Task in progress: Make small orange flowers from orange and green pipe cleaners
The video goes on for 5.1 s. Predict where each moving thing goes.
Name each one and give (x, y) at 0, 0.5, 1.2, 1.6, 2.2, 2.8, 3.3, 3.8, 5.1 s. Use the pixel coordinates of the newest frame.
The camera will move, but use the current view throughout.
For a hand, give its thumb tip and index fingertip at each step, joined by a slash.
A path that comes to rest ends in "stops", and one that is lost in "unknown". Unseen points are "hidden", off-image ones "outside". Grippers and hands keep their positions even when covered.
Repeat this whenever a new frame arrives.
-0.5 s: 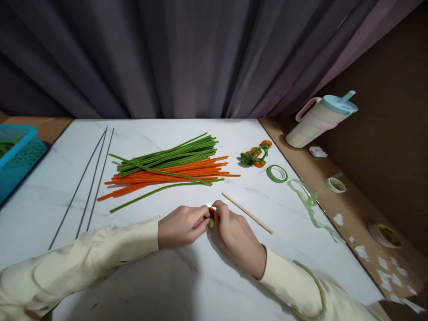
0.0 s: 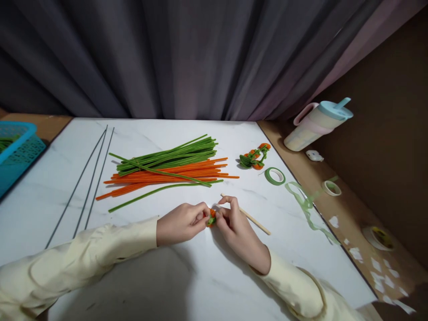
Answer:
orange pipe-cleaner flower with green stem: (211, 218) (213, 220) (212, 221) (214, 222) (214, 221) (207, 189) (184, 133) (187, 140) (187, 136)
thin wooden stick: (246, 214) (246, 214) (246, 214) (246, 214) (246, 214) (237, 189) (214, 167) (219, 184) (215, 171)
left hand: (207, 219)/(207, 223) (209, 219)/(208, 225) (209, 218)/(207, 225) (210, 221)/(207, 226) (210, 220)/(207, 224) (202, 189)/(204, 192) (183, 139)/(185, 139) (186, 146)/(187, 144) (183, 122)/(199, 124)
right hand: (218, 213)/(219, 207) (218, 209)/(219, 203) (217, 207)/(227, 222) (218, 216)/(222, 231) (221, 213)/(223, 226) (242, 194)/(226, 183) (194, 144)/(191, 129) (194, 155)/(183, 146) (195, 143)/(191, 130)

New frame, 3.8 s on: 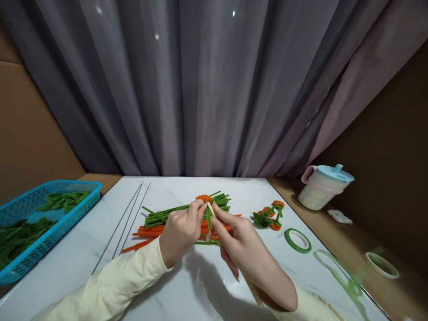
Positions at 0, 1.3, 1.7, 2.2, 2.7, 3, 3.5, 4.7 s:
orange pipe-cleaner flower with green stem: (205, 203) (206, 200) (204, 205) (203, 199) (203, 203) (205, 205) (209, 205) (198, 219)
thin wooden stick: (231, 245) (227, 232) (225, 235) (228, 233) (230, 237) (234, 237) (234, 238) (224, 242)
left hand: (205, 208)/(206, 206) (204, 190)/(214, 190) (206, 194)/(215, 194) (211, 202)/(211, 192) (207, 208)/(209, 197) (210, 212)/(209, 198) (207, 209)/(205, 217) (205, 198)/(201, 213)
right hand: (211, 217)/(202, 206) (212, 207)/(208, 194) (208, 213)/(202, 198) (209, 208)/(205, 192) (209, 211)/(202, 201) (213, 215)/(210, 197) (213, 210)/(212, 202) (204, 223)/(199, 210)

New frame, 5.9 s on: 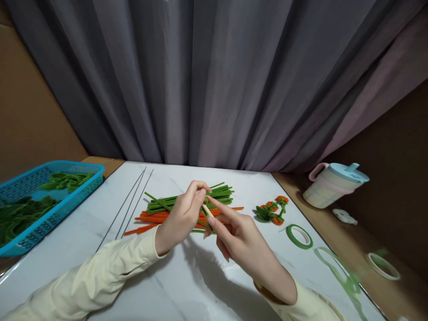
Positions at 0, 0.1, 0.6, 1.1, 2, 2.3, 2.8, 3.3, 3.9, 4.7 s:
left hand: (204, 189)/(210, 194) (205, 189)/(210, 193) (204, 189)/(209, 193) (204, 189)/(209, 194) (205, 191)/(211, 196) (208, 193)/(211, 200) (211, 193)/(212, 202) (212, 195)/(213, 204) (212, 205)/(214, 208) (215, 217)/(212, 221)
right hand: (209, 216)/(202, 198) (208, 217)/(199, 204) (208, 217)/(195, 212) (209, 218)/(200, 199) (212, 213)/(203, 230) (215, 226)/(199, 206) (216, 232)/(202, 203) (216, 230)/(202, 204) (224, 237)/(202, 209) (228, 241)/(202, 217)

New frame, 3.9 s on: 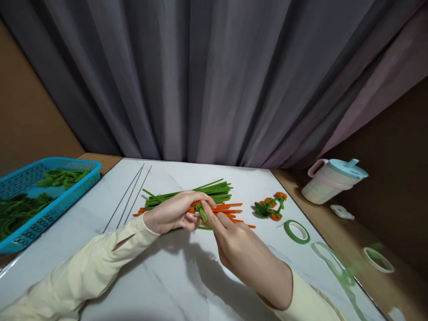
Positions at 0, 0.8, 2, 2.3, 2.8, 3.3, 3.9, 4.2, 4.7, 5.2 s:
orange pipe-cleaner flower with green stem: (199, 210) (198, 216) (225, 266) (227, 266) (225, 267) (226, 266) (218, 265) (219, 268) stops
left hand: (210, 200)/(213, 204) (213, 213)/(211, 216) (238, 233)/(232, 258) (238, 236)/(232, 259) (234, 237)/(227, 263) (230, 250)/(223, 260) (216, 259)/(216, 258) (212, 262)/(217, 268) (216, 266)/(216, 272) (217, 264)/(218, 271)
right hand: (223, 233)/(201, 205) (227, 237)/(201, 213) (238, 270)/(230, 261) (241, 275)/(230, 263) (243, 280)/(228, 267) (231, 267)/(231, 266) (226, 269)/(224, 274) (226, 269)/(224, 274) (226, 270)/(223, 274) (229, 273)/(228, 286)

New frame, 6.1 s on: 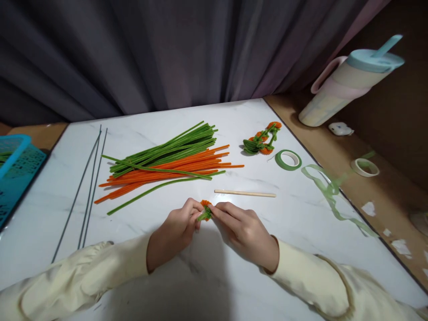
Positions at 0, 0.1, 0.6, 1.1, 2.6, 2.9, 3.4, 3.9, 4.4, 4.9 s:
left hand: (201, 210)/(202, 216) (201, 210)/(202, 216) (200, 212)/(201, 216) (200, 212)/(205, 210) (205, 217)/(207, 214) (205, 215)/(208, 209) (206, 216)/(205, 216) stops
right hand: (223, 217)/(208, 208) (223, 218)/(207, 208) (220, 219)/(207, 213) (218, 219)/(208, 211) (218, 217)/(212, 218) (218, 217)/(214, 221) (217, 215)/(212, 216) (220, 217)/(209, 212) (212, 209)/(207, 215) (213, 213)/(211, 220)

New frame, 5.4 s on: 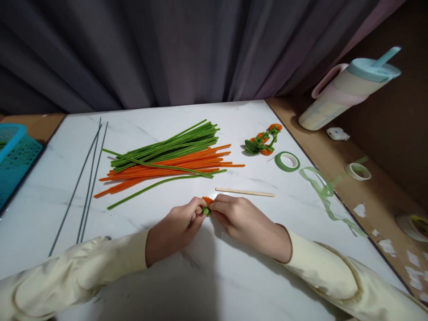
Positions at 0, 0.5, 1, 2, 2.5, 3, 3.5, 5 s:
orange pipe-cleaner flower with green stem: (207, 206) (207, 207) (207, 208) (208, 209) (207, 207) (206, 206) (206, 206) (202, 214)
left hand: (204, 213)/(206, 214) (206, 214)/(207, 215) (203, 215)/(205, 216) (204, 215)/(205, 218) (205, 216)/(205, 215) (204, 214)/(203, 214) (204, 212)/(206, 212) (186, 218)/(193, 224)
right hand: (217, 213)/(214, 219) (215, 213)/(210, 214) (214, 212)/(211, 213) (216, 203)/(214, 207) (214, 210)/(214, 216) (210, 205)/(211, 214) (212, 204)/(214, 213) (208, 211)/(201, 217)

